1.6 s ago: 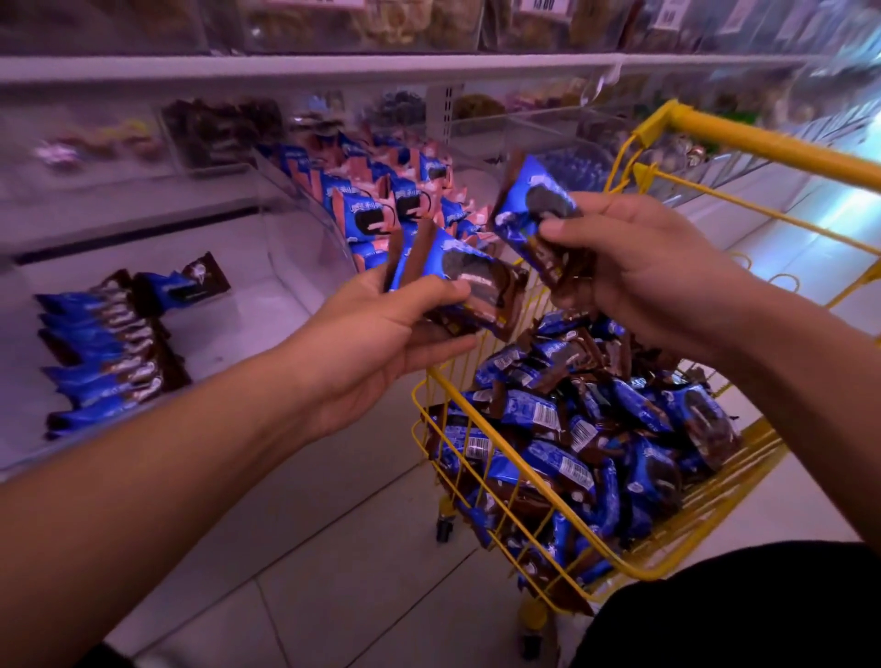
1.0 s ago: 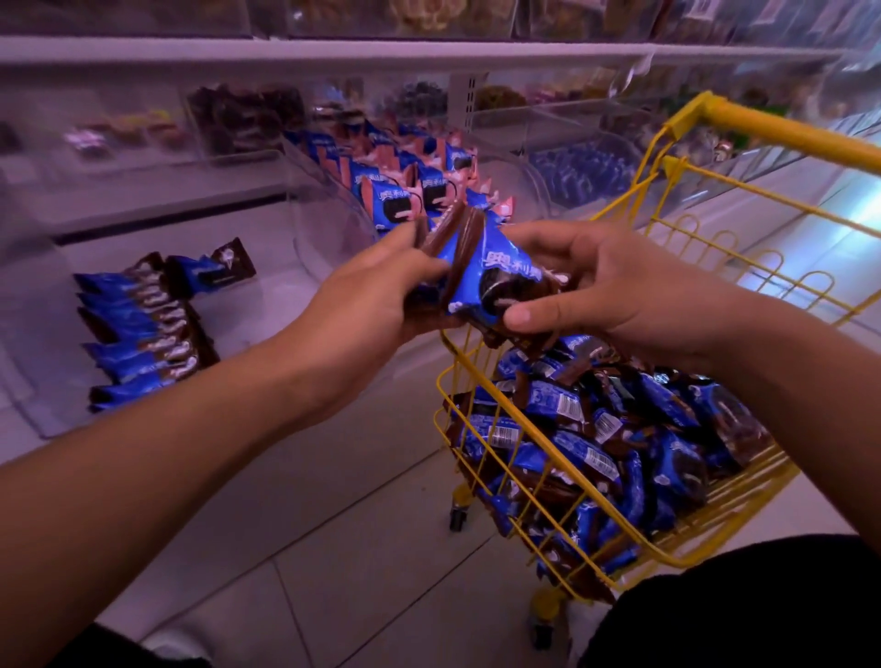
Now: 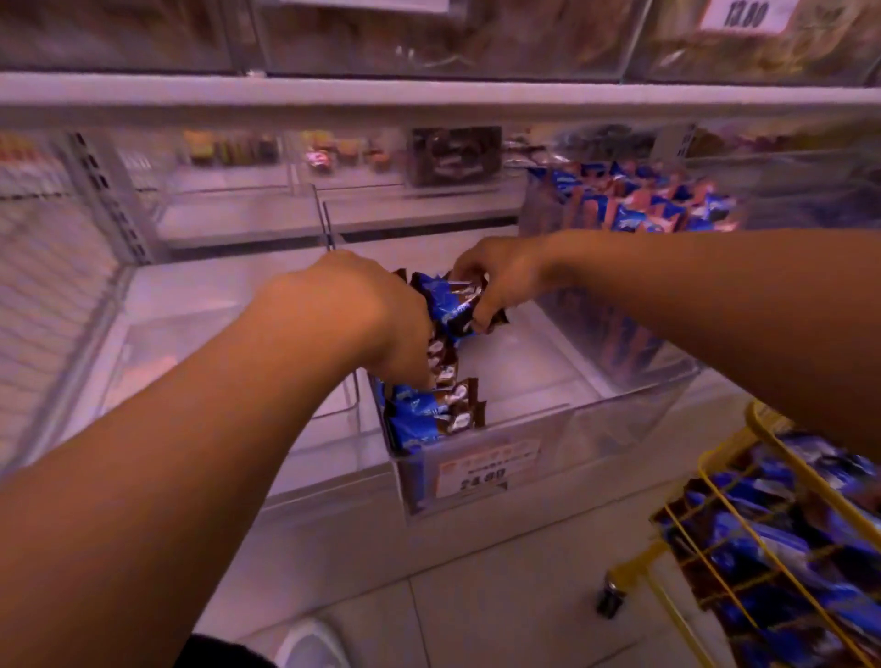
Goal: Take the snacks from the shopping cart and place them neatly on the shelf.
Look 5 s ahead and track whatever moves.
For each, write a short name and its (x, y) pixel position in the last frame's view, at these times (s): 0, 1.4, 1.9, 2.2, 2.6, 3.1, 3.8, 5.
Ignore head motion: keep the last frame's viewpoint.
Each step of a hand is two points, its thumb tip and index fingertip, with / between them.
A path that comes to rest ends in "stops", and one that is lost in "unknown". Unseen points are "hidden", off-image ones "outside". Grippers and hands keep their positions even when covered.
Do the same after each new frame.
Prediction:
bunch of blue and brown snack packs: hidden hidden hidden outside outside outside (870, 369) outside
left hand: (437, 378)/(411, 335) outside (856, 500)/(849, 440) outside outside (859, 373)/(855, 365) (864, 375)/(824, 336) outside
right hand: (478, 330)/(461, 300) outside outside outside outside outside/(872, 452) (800, 509)/(748, 446) outside/(870, 370)

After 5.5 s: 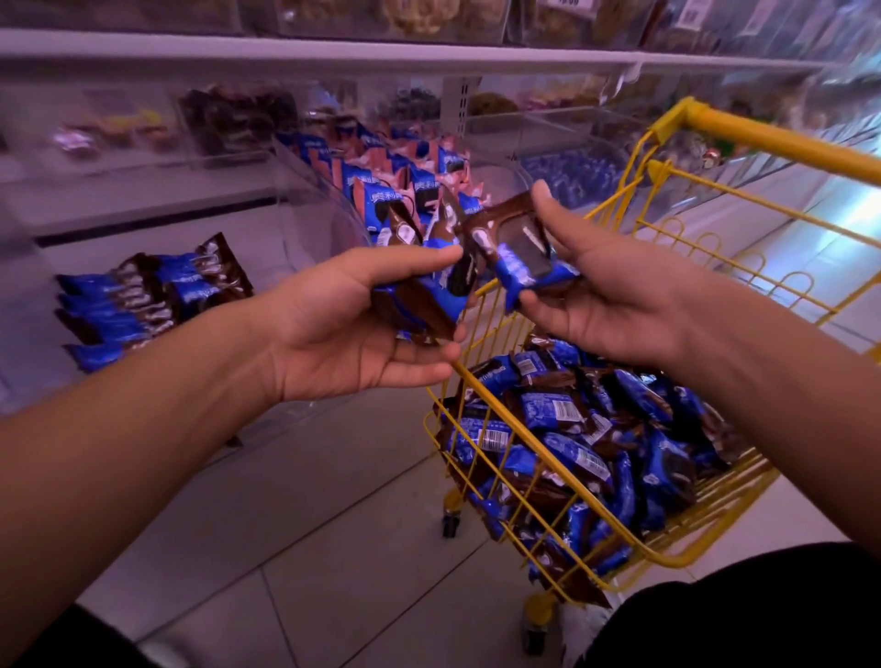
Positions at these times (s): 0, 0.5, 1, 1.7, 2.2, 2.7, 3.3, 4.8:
bunch of blue and brown snack packs: (440, 275) (432, 272) (405, 273) (231, 283) (211, 302) (226, 319) (216, 317) (216, 317)
left hand: (459, 258)/(477, 299) (441, 245)/(478, 283) (409, 319)/(452, 307) (213, 361)/(275, 335) (141, 254)/(109, 247) (152, 365)/(139, 329) (204, 293)/(188, 276) (514, 315)/(520, 259)
right hand: (525, 195)/(501, 234) (493, 277)/(458, 243) (455, 301)/(454, 269) (289, 356)/(213, 245) (224, 318)/(225, 294) (232, 339)/(212, 285) (233, 269)/(224, 218) (539, 388)/(523, 359)

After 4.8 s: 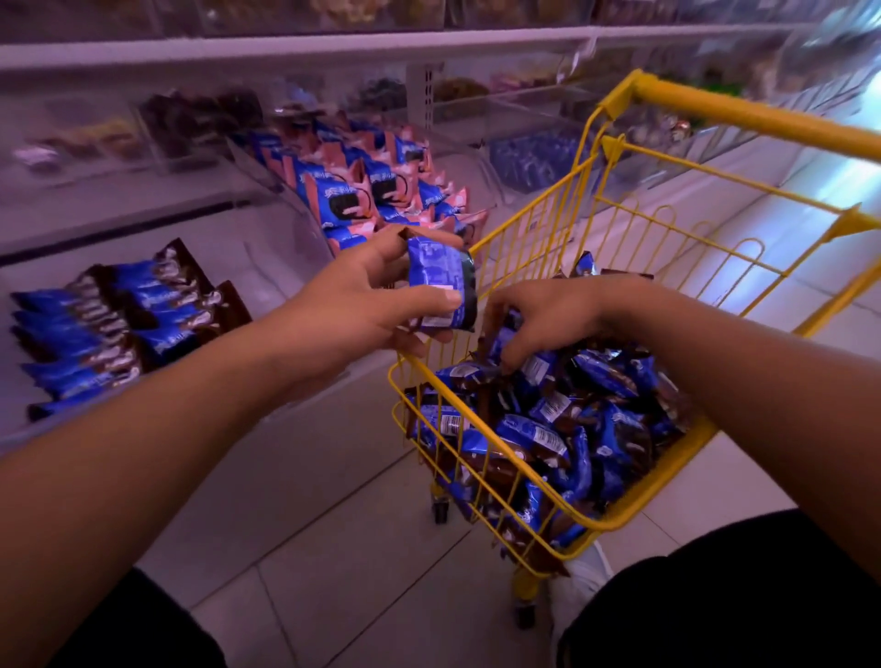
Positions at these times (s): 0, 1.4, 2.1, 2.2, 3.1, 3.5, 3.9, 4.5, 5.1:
bunch of blue and brown snack packs: (438, 281) (389, 257) (361, 249) (360, 248) (325, 266) (330, 278) (339, 271) (341, 242) (266, 274)
left hand: (456, 301)/(461, 245) (380, 267)/(414, 236) (372, 274)/(371, 246) (364, 276)/(363, 244) (325, 289)/(336, 235) (343, 319)/(316, 195) (349, 313)/(323, 242) (320, 286)/(300, 216) (301, 323)/(219, 227)
right hand: (500, 371)/(484, 344) (435, 200)/(433, 202) (409, 192)/(409, 211) (420, 177)/(433, 190) (380, 289)/(404, 262) (393, 277)/(363, 196) (371, 203)/(395, 220) (367, 235)/(373, 217) (288, 316)/(314, 233)

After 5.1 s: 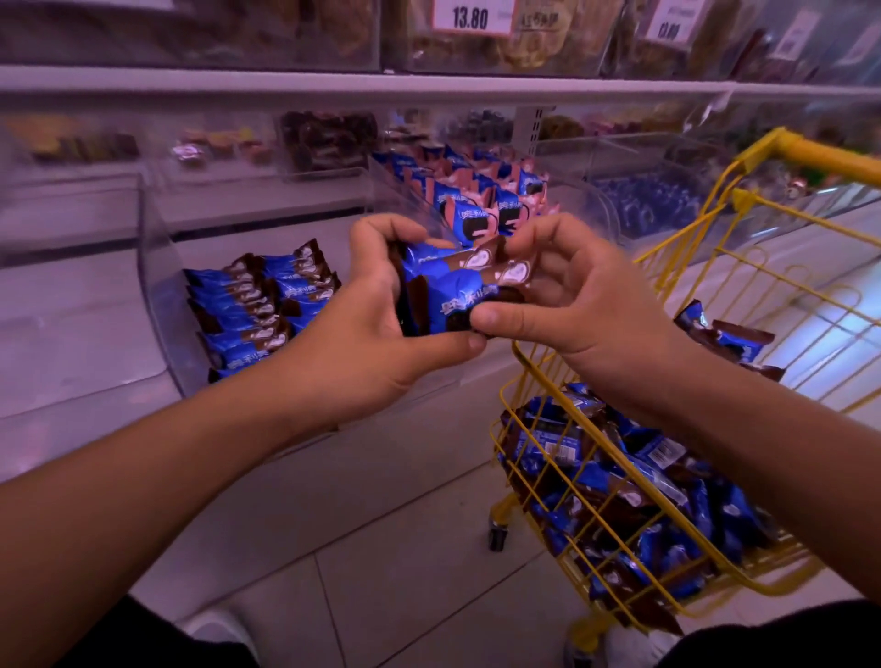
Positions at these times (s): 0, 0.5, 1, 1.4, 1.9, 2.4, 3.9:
bunch of blue and brown snack packs: (461, 287) (291, 221) (335, 310) (317, 320) (316, 329) hidden hidden
left hand: (488, 334)/(428, 239) (307, 269)/(278, 159) (288, 268)/(283, 234) (349, 342)/(309, 300) (335, 361)/(325, 309) (465, 239)/(451, 239) (552, 300)/(565, 264)
right hand: (485, 327)/(498, 254) (322, 274)/(305, 217) (366, 334)/(334, 306) (346, 369)/(303, 308) (282, 243)/(272, 313) (559, 249)/(573, 259) (655, 265)/(609, 301)

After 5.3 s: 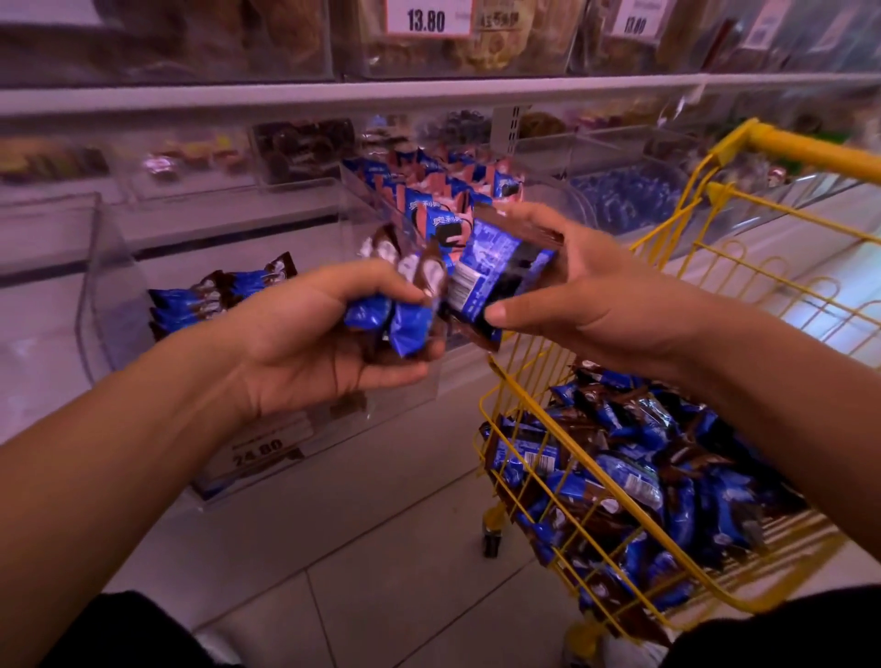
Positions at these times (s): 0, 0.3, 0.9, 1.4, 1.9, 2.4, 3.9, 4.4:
pair of blue and brown snack packs: (396, 296) (360, 288) (292, 289) (221, 242) (253, 251) (274, 277) (308, 269) (319, 277)
blue and brown snack pack: (496, 273) (467, 281) (378, 310) (333, 284) (332, 386) hidden (314, 382) (314, 382)
left hand: (418, 309)/(443, 310) (371, 294)/(417, 296) (328, 333)/(372, 308) (269, 234)/(265, 238) (284, 241)/(266, 259) (314, 269)/(333, 277) (295, 377)/(316, 333) (288, 378)/(322, 343)
right hand: (489, 321)/(472, 228) (482, 307)/(453, 251) (413, 330)/(361, 296) (357, 296)/(343, 246) (325, 377)/(321, 377) (323, 278)/(242, 197) (335, 282)/(340, 261) (338, 270)/(316, 251)

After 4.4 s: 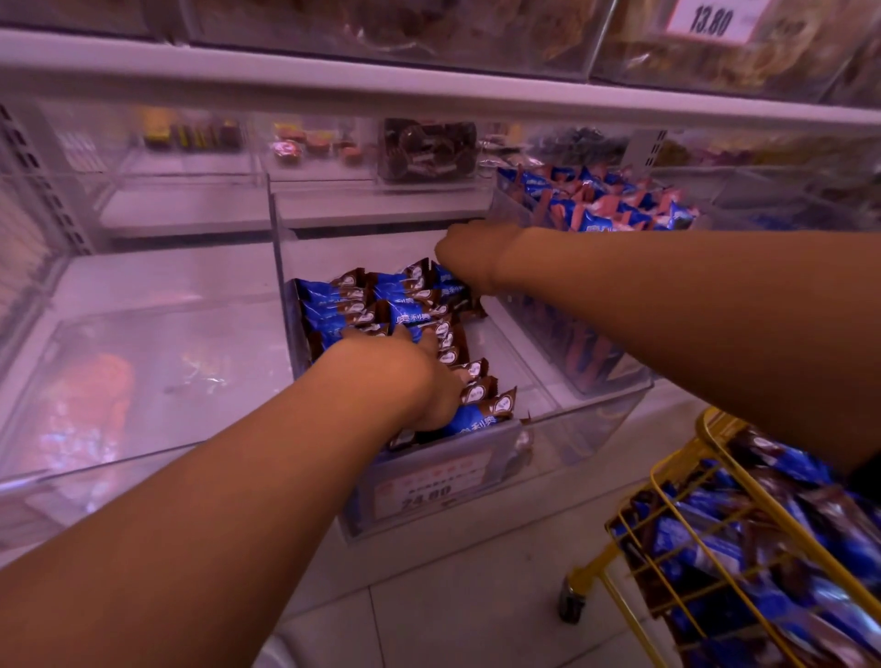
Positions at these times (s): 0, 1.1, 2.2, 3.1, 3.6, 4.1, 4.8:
pair of blue and brown snack packs: (454, 289) (556, 310) stops
bunch of blue and brown snack packs: hidden hidden (867, 410) outside (879, 400) outside outside
left hand: (429, 401)/(460, 366) (732, 549)/(724, 509) (876, 400)/outside outside (864, 367)/outside outside outside
right hand: (476, 285)/(455, 262) outside/(739, 529) outside outside outside outside outside

